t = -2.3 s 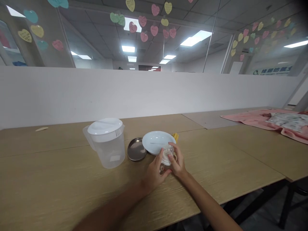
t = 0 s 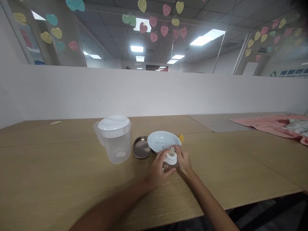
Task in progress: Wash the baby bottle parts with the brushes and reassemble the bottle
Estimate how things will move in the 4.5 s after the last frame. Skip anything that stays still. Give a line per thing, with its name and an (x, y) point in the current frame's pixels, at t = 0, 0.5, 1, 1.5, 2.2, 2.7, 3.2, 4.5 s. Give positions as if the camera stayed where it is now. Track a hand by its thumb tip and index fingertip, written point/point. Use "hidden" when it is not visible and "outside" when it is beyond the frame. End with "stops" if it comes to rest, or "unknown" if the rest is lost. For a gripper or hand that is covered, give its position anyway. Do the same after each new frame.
white screw ring: (171, 158) (171, 155) (169, 156) (176, 153) (171, 155) (187, 127) (172, 136) (169, 136)
silicone nipple with weighted straw: (172, 151) (171, 150) (170, 151) (178, 152) (174, 154) (192, 128) (172, 137) hidden
left hand: (173, 170)/(170, 151) (173, 169)/(168, 148) (173, 169)/(163, 146) (173, 169)/(165, 148) (172, 169)/(165, 150) (173, 170)/(167, 151) (171, 168)/(168, 152) (176, 140)/(173, 135)
right hand: (176, 149)/(169, 149) (166, 159)/(165, 153) (172, 155)/(174, 141) (171, 153)/(172, 148) (165, 157)/(167, 150) (180, 123)/(183, 123) (169, 134)/(171, 134) (173, 126)/(172, 135)

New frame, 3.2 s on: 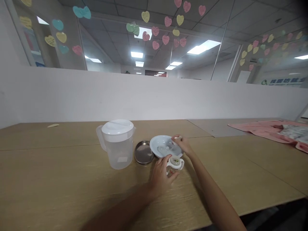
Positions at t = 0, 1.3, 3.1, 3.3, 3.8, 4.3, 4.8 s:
white screw ring: (176, 141) (175, 141) (160, 149) stops
silicone nipple with weighted straw: (175, 142) hidden (166, 153) (166, 153) (166, 153) hidden hidden
clear pitcher with white lid: (119, 144) (119, 144) hidden (136, 138) (134, 135) (135, 133) (150, 142)
left hand: (177, 174)/(173, 157) (182, 145)/(178, 139) unknown
right hand: (173, 138)/(174, 139) (178, 130)/(177, 140) (192, 145)/(189, 148) (192, 145)/(189, 148) (193, 141)/(189, 145) (172, 162)/(174, 150) (172, 163)/(172, 155)

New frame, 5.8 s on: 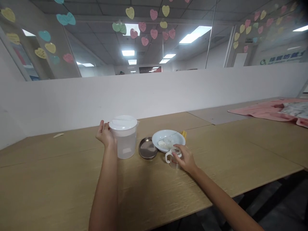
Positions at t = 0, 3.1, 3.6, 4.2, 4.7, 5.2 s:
silicone nipple with weighted straw: (170, 144) (170, 144) (170, 144) (168, 143) (167, 143) (164, 137)
clear pitcher with white lid: (124, 137) (131, 136) stops

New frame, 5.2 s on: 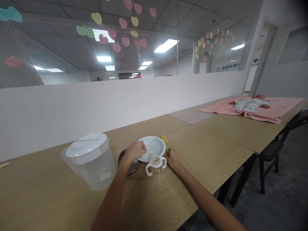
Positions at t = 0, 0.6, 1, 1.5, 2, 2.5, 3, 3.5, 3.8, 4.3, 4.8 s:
clear dome bottle cap: (150, 149) (150, 149) (150, 149) hidden hidden hidden (147, 153) (138, 141) (145, 145) (134, 145) (131, 162)
silicone nipple with weighted straw: (144, 148) (132, 137) (135, 135) (131, 132) (138, 134) (126, 160) (122, 159) stops
yellow sponge brush with green handle: (166, 142) (167, 133) (155, 142) (153, 144) (151, 149) (154, 146) (157, 143) (154, 144) (155, 148) (150, 145) (156, 140)
left hand: (145, 151)/(145, 151) (140, 138)/(138, 136) (143, 135)/(139, 132) (135, 133)/(127, 127) (141, 135)/(140, 130) (130, 154)/(131, 152) (155, 152)/(154, 154) (143, 146)/(140, 136) (149, 140)/(149, 144) (135, 148)/(135, 133) (131, 164)/(135, 148)
right hand: (167, 155)/(168, 154) (174, 146)/(171, 146) (167, 150)/(169, 156) (167, 151)/(169, 157) (165, 154)/(167, 158) (168, 152)/(169, 158) (169, 151)/(170, 157) (167, 152)/(169, 159) (168, 154)/(168, 156) (165, 152)/(167, 153) (168, 149)/(170, 150)

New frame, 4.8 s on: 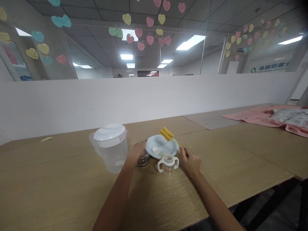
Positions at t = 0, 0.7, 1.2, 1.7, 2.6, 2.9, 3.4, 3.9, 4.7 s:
white screw ring: (156, 150) (156, 150) (157, 151) (157, 134) (141, 156) (142, 154) (157, 152) (158, 151) (160, 151)
left hand: (142, 156)/(148, 142) (147, 144)/(148, 136) (160, 150)/(159, 152) (159, 138)/(161, 129) (143, 157)/(143, 156) (145, 151)/(142, 152) (156, 150)/(160, 150) unknown
right hand: (181, 149)/(182, 151) (181, 149)/(181, 151) (180, 149)/(181, 152) (180, 151)/(181, 159) (185, 151)/(185, 158) (184, 151)/(184, 157) stops

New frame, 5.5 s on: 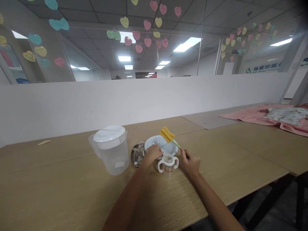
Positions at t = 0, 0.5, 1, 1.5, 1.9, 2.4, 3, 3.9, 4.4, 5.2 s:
clear baby bottle with white handles: (168, 164) (168, 164) (168, 164) (168, 164) (168, 164) (168, 164) (170, 158) (154, 138) (176, 151) (166, 169)
white screw ring: (161, 153) (155, 135) (142, 140) (140, 160) (141, 162) (141, 160) hidden hidden (139, 158) (139, 158)
yellow sponge brush with green handle: (172, 139) (169, 142) (171, 138) (170, 140) (171, 139) (173, 138) (181, 135) (168, 140) (188, 154) (181, 156)
left hand: (161, 155)/(162, 156) (154, 132)/(157, 135) (144, 142)/(144, 138) (143, 162)/(143, 154) (146, 163)/(144, 156) (149, 152)/(147, 151) (174, 164)/(170, 152) (157, 142)/(165, 134) (177, 152)/(170, 131) (151, 147)/(148, 143)
right hand: (181, 151)/(182, 156) (179, 152)/(180, 158) (181, 151)/(182, 156) (180, 151)/(182, 157) (181, 151)/(182, 157) (182, 149)/(183, 156) (189, 149)/(184, 154) (177, 140)/(190, 150) (199, 160)/(199, 163) (162, 144)/(162, 146)

